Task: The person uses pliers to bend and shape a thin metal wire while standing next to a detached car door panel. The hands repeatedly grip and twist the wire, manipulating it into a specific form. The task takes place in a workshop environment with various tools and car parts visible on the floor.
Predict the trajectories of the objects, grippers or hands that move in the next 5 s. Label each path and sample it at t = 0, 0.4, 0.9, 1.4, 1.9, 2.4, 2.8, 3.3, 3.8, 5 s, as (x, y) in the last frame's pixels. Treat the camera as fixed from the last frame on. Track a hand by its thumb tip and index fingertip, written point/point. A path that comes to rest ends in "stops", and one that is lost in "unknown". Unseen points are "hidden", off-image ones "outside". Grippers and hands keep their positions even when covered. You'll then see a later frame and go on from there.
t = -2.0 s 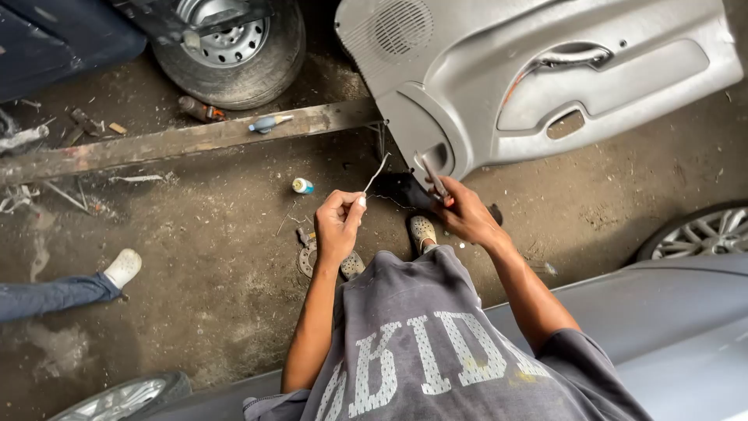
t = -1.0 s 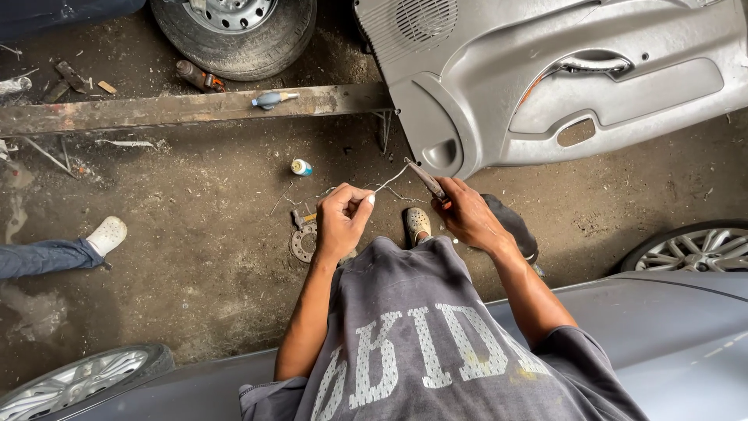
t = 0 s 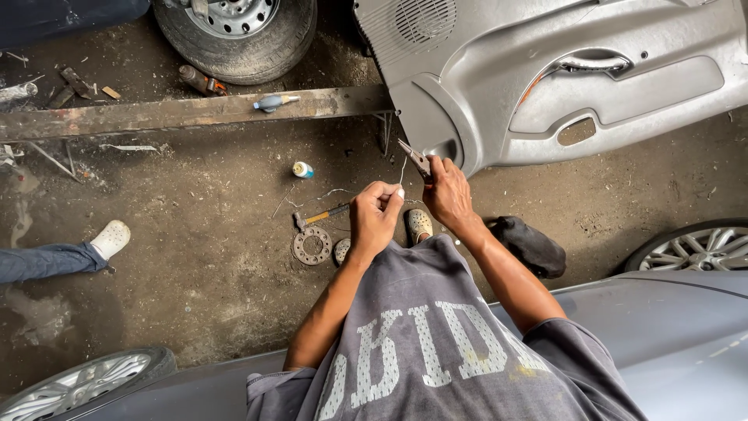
needle-nose pliers with orange and black handles: (422, 165) (423, 165) (439, 182) (441, 164) (434, 189) (434, 196) (429, 195) (437, 198) (443, 204) (421, 189)
thin metal wire: (402, 178) (407, 186) (388, 178) (386, 187) (381, 176) (380, 180) (388, 187) (392, 198) (392, 206) (389, 199)
left hand: (401, 191)/(400, 190) (403, 200)/(402, 202) (380, 192)/(379, 191) (374, 195)/(381, 196) (369, 190)/(371, 187) (367, 192)/(366, 188) (374, 199)/(374, 192) (380, 210)/(379, 203) (374, 215)/(373, 210) (386, 198)/(394, 191)
right hand: (432, 181)/(432, 160) (429, 180)/(425, 162) (433, 193)/(434, 167) (417, 173)/(419, 161) (423, 213)/(417, 191) (425, 221)/(420, 199) (420, 221)/(412, 206) (421, 212)/(423, 207) (428, 214)/(423, 192) (431, 202)/(419, 172)

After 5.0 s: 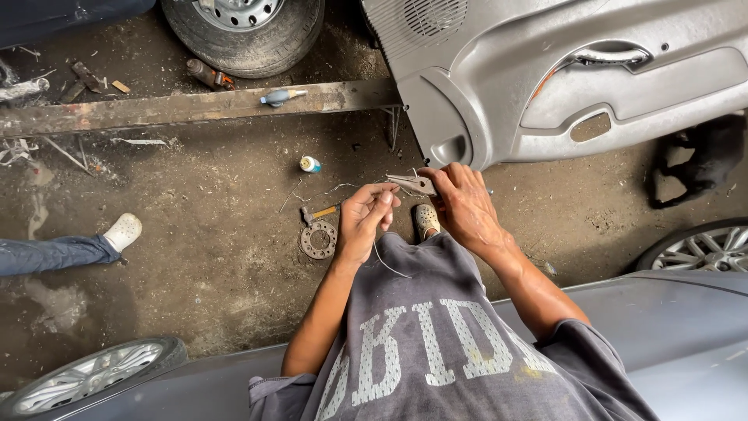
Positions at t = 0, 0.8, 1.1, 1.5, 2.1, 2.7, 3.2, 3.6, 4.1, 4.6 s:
needle-nose pliers with orange and black handles: (423, 186) (438, 212) (431, 219) (416, 188) (405, 181) (500, 161) (411, 187) (400, 184) stops
thin metal wire: (392, 196) (361, 181) (359, 181) (364, 179) (376, 189) (365, 182) (366, 179) (376, 191) stops
left hand: (388, 196)/(396, 188) (355, 194)/(357, 191) (352, 196)/(353, 192) (358, 193)/(360, 189) (371, 199)/(373, 195) (359, 196)/(362, 192) (361, 195)/(364, 191) (369, 201)/(373, 199) stops
right hand: (434, 199)/(421, 169) (429, 229)/(425, 210) (423, 232)/(421, 227) (416, 200)/(422, 168) (411, 192)/(412, 155) (479, 176)/(474, 158) (413, 201)/(418, 182) (409, 196)/(409, 166) (408, 199)/(404, 170) (410, 196)/(408, 173)

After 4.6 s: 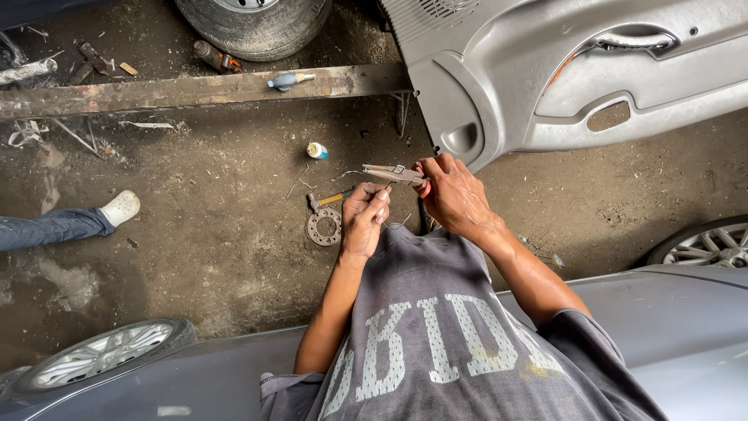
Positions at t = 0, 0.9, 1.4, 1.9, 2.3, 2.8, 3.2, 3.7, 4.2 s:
left hand: (383, 195)/(385, 192) (384, 195)/(388, 193) (387, 197)/(390, 194) (385, 197)/(389, 193) (390, 193)/(393, 191) (387, 190)/(393, 183) (387, 190)/(392, 183) (389, 193)/(396, 186) (398, 193)/(404, 188)
right hand: (421, 189)/(419, 167) (422, 190)/(424, 178) (427, 190)/(417, 160) (419, 195)/(422, 180) (414, 198)/(416, 176) (425, 195)/(420, 153) (424, 195)/(419, 152) (414, 200)/(423, 181) (425, 202)/(431, 190)

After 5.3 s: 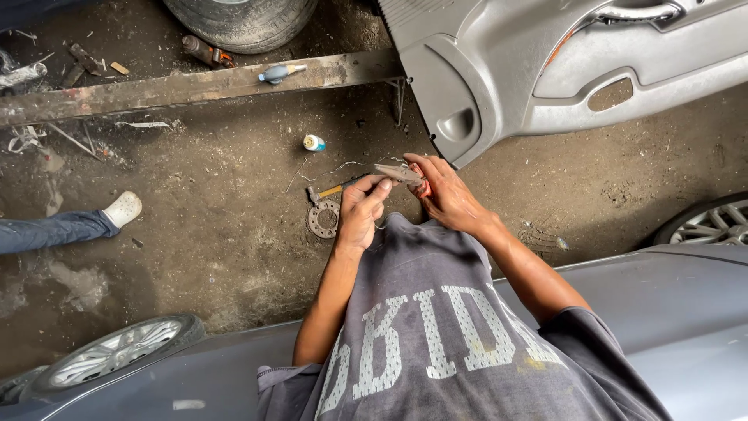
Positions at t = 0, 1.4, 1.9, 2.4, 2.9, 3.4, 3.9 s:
needle-nose pliers with orange and black handles: (411, 178) (416, 185) (424, 170) (472, 129) (453, 76) (496, 70) (517, 82)
thin metal wire: (392, 180) (384, 171) (370, 156) (354, 134) (359, 125) (364, 108) (381, 105)
left hand: (385, 184)/(393, 177) (378, 176)/(379, 168) (364, 162)/(363, 159) (346, 146)/(351, 142) (356, 135)/(359, 133) (360, 118)/(363, 114) (376, 116)/(379, 113)
right hand: (414, 187)/(408, 160) (418, 210)/(416, 189) (414, 191)/(411, 177) (463, 139)/(465, 137) (446, 86)/(449, 84) (483, 79)/(485, 81) (508, 93)/(514, 95)

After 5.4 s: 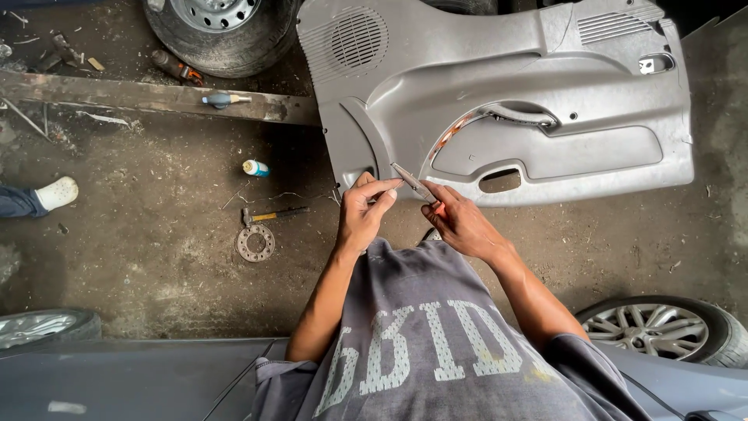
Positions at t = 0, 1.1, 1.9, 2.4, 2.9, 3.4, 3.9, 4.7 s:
needle-nose pliers with orange and black handles: (424, 193) (422, 192) (423, 209) (419, 203) (411, 206) (410, 203) (409, 184) (413, 201)
thin metal wire: (402, 181) (397, 179) (385, 180) (400, 204) (385, 191) (387, 191) (388, 180) (391, 187)
left hand: (395, 193)/(401, 181) (394, 185)/(394, 178) (379, 187)/(382, 181) (395, 211)/(397, 205) (382, 198)/(384, 189) (385, 197)/(385, 189) (387, 186)/(388, 178) (386, 196)/(392, 188)
right hand: (423, 214)/(422, 180) (420, 206)/(420, 186) (429, 241)/(418, 205) (414, 224)/(410, 196) (409, 226)/(405, 189) (410, 222)/(403, 190) (424, 200)/(413, 169) (413, 220)/(409, 188)

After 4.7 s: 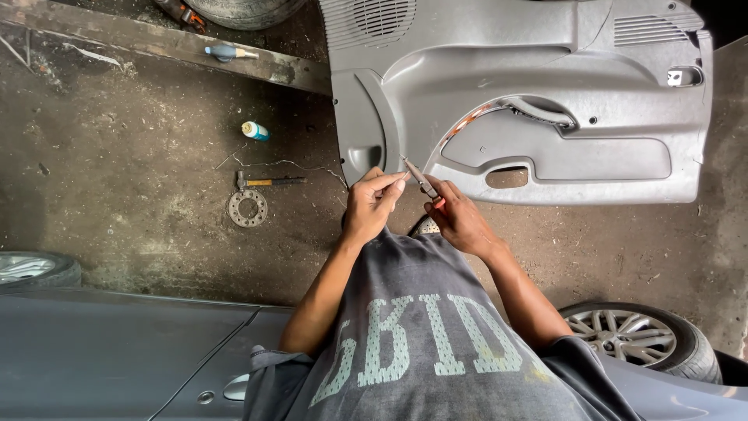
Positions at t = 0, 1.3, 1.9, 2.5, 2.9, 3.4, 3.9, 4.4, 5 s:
needle-nose pliers with orange and black handles: (429, 191) (423, 186) (420, 176) (420, 164) (427, 184) (442, 165) (411, 182) stops
thin metal wire: (408, 174) (404, 166) (400, 163) (402, 159) (391, 162) (406, 176) (393, 183) (398, 181) (399, 182)
left hand: (402, 183)/(409, 175) (400, 172)/(401, 163) (399, 173)/(401, 165) (403, 165)/(402, 155) (388, 170)/(391, 166) (401, 183)/(405, 180) (390, 184)/(395, 185) (396, 185)/(398, 186) (396, 187)/(402, 186)
right hand: (426, 210)/(426, 177) (414, 205)/(414, 178) (418, 192)/(418, 172) (429, 181)/(428, 156) (428, 199)/(426, 168) (430, 179)/(429, 164) (432, 203)/(419, 167) stops

